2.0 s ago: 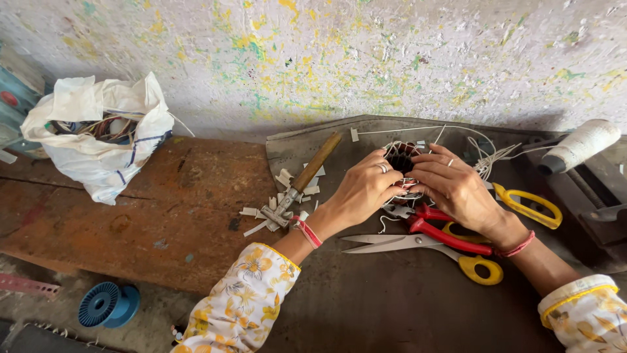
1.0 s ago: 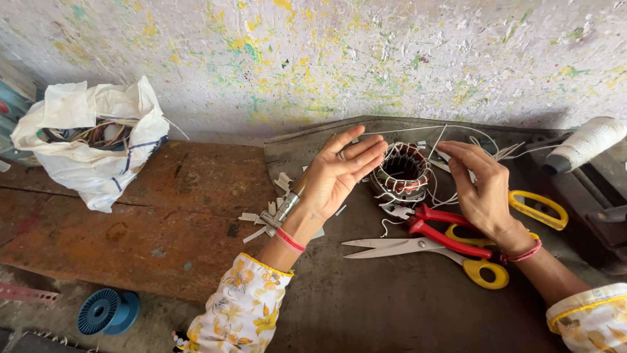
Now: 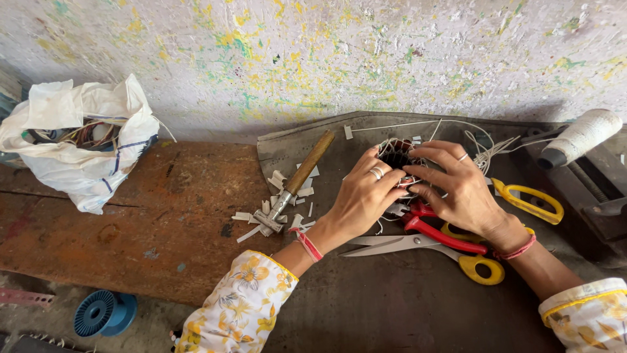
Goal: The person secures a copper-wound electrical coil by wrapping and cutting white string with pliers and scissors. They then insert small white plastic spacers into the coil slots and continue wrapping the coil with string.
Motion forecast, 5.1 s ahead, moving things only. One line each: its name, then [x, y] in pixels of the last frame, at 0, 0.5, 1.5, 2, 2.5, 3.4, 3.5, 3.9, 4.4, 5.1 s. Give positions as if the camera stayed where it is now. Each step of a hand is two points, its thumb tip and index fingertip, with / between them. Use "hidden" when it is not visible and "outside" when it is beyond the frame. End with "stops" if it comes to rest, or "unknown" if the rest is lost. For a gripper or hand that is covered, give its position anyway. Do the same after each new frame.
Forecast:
left hand: [404, 192]/[401, 174] [404, 187]/[402, 182] [389, 150]/[396, 138] [393, 146]/[396, 142] [390, 146]/[399, 143] [385, 164]/[404, 149] [384, 163]/[404, 149] [393, 150]/[398, 131] [400, 147]/[408, 133] [412, 172]/[397, 166]
right hand: [415, 189]/[409, 167] [417, 189]/[410, 173] [412, 152]/[414, 144] [405, 151]/[413, 142] [411, 148]/[416, 143] [414, 157]/[412, 154] [414, 157]/[412, 155] [409, 154]/[409, 146] [409, 150]/[413, 143] [424, 241]/[425, 206]

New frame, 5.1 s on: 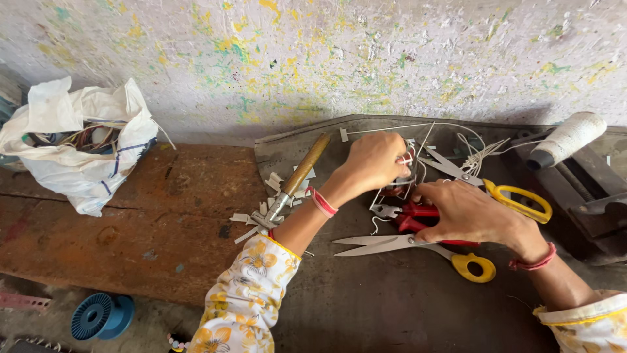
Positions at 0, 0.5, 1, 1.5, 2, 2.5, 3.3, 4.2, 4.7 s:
copper-wound stator coil: [396, 169] [375, 160] [376, 158] [379, 158] [379, 162] [383, 160] [371, 139] [369, 147] [368, 124]
loose white string: [474, 160] [474, 160] [475, 163] [470, 162] [475, 164] [447, 153] [422, 176] [421, 181] [425, 180]
left hand: [407, 173]/[393, 168] [390, 136]/[376, 140] [393, 129]/[381, 144] [391, 127]/[380, 143] [399, 129]/[388, 146] [397, 127]/[387, 139] [369, 106]/[365, 122] [380, 115]/[367, 129] [357, 90]/[361, 100]
right hand: [419, 240]/[420, 206] [419, 177]/[410, 127] [404, 178]/[389, 167] [499, 118]/[497, 119] [403, 154]/[400, 143] [473, 127]/[469, 131] [418, 185]/[418, 183] [432, 192]/[427, 193] [428, 228]/[431, 231]

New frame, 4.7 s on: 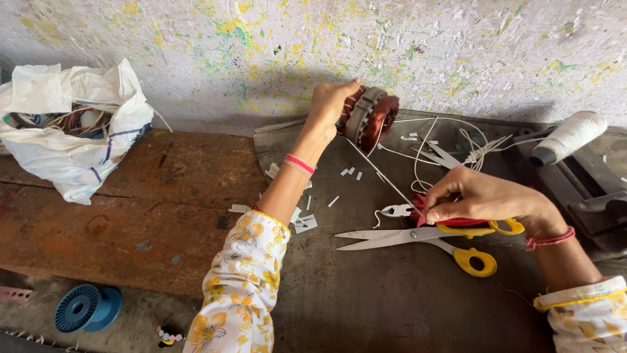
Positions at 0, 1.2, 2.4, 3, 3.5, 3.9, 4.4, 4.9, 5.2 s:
copper-wound stator coil: [367, 117] [359, 110] [381, 137] [379, 137] [377, 138] [380, 136] [382, 139] [380, 154] [381, 155]
loose white string: [426, 172] [453, 156] [483, 152] stops
scissors with long yellow loop handles: [480, 180] [486, 184] [495, 181] stops
left hand: [358, 81]/[361, 92] [352, 70]/[355, 85] [367, 96]/[371, 104] [368, 96]/[372, 105] [372, 98]/[375, 108] [385, 102]/[379, 113] [399, 139]/[386, 137] [380, 169]/[379, 152] [380, 172]/[379, 161]
right hand: [426, 220]/[429, 223] [494, 130]/[498, 109] [413, 153]/[419, 111] [404, 164]/[413, 114] [403, 162]/[413, 121] [401, 169]/[435, 108] [423, 165]/[440, 113] [393, 175]/[390, 144] [389, 173]/[385, 156]

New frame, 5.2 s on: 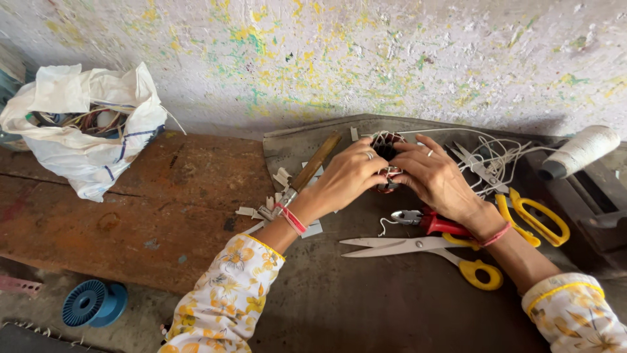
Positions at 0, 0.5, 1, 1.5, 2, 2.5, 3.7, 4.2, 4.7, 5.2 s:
left hand: [385, 178]/[383, 168] [388, 179]/[384, 168] [384, 178]/[382, 157] [395, 191]/[352, 128] [376, 192]/[364, 117] [379, 181]/[380, 167] [381, 182]/[383, 163] [376, 178]/[380, 166] [381, 179]/[384, 168] [387, 199]/[357, 125]
right hand: [394, 180]/[390, 163] [399, 177]/[393, 165] [403, 179]/[397, 153] [426, 176]/[417, 134] [431, 173]/[419, 136] [394, 182]/[389, 157] [393, 182]/[393, 161] [393, 179]/[391, 164] [394, 182]/[393, 165] [421, 181]/[412, 134]

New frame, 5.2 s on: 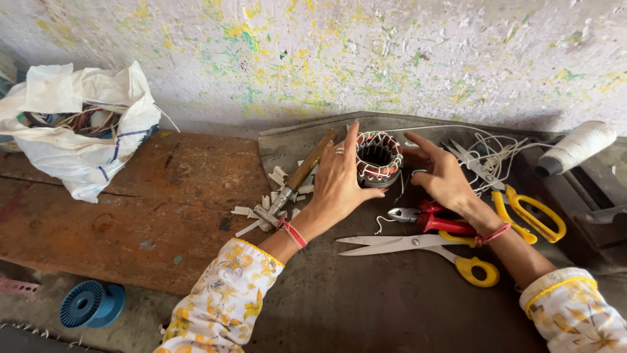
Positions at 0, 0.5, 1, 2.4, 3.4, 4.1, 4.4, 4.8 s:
left hand: [385, 198]/[356, 124] [369, 176]/[367, 125] [377, 173]/[378, 158] [384, 186]/[355, 117] [386, 168]/[389, 155] [374, 164]/[377, 138] [348, 166]/[343, 124] [368, 179]/[347, 111]
right hand: [419, 179]/[410, 132] [410, 168]/[411, 145] [390, 176]/[387, 155] [423, 166]/[412, 133] [413, 169]/[398, 152] [415, 164]/[415, 127] [424, 168]/[419, 122] [424, 174]/[412, 131]

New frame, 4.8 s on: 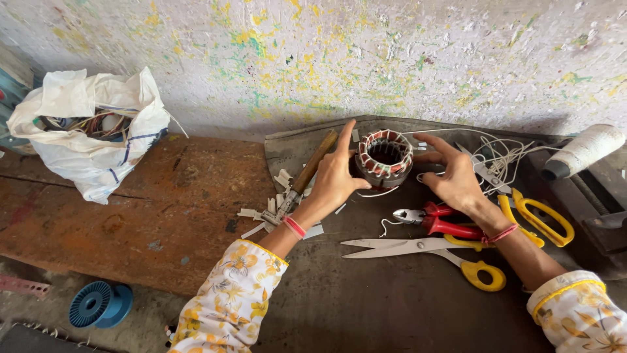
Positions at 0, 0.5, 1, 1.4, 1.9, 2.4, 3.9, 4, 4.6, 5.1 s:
left hand: [372, 183]/[352, 114] [397, 183]/[394, 157] [399, 175]/[396, 162] [401, 176]/[398, 161] [378, 159]/[353, 128] [362, 135]/[354, 120] [397, 183]/[398, 165] [397, 190]/[395, 151] [387, 200]/[364, 121] [393, 192]/[392, 159]
right hand: [429, 178]/[418, 134] [412, 176]/[406, 156] [414, 173]/[405, 159] [419, 172]/[406, 158] [433, 171]/[421, 134] [432, 175]/[425, 131] [412, 182]/[405, 163] [419, 181]/[415, 147] [421, 186]/[424, 127] [407, 182]/[403, 157]

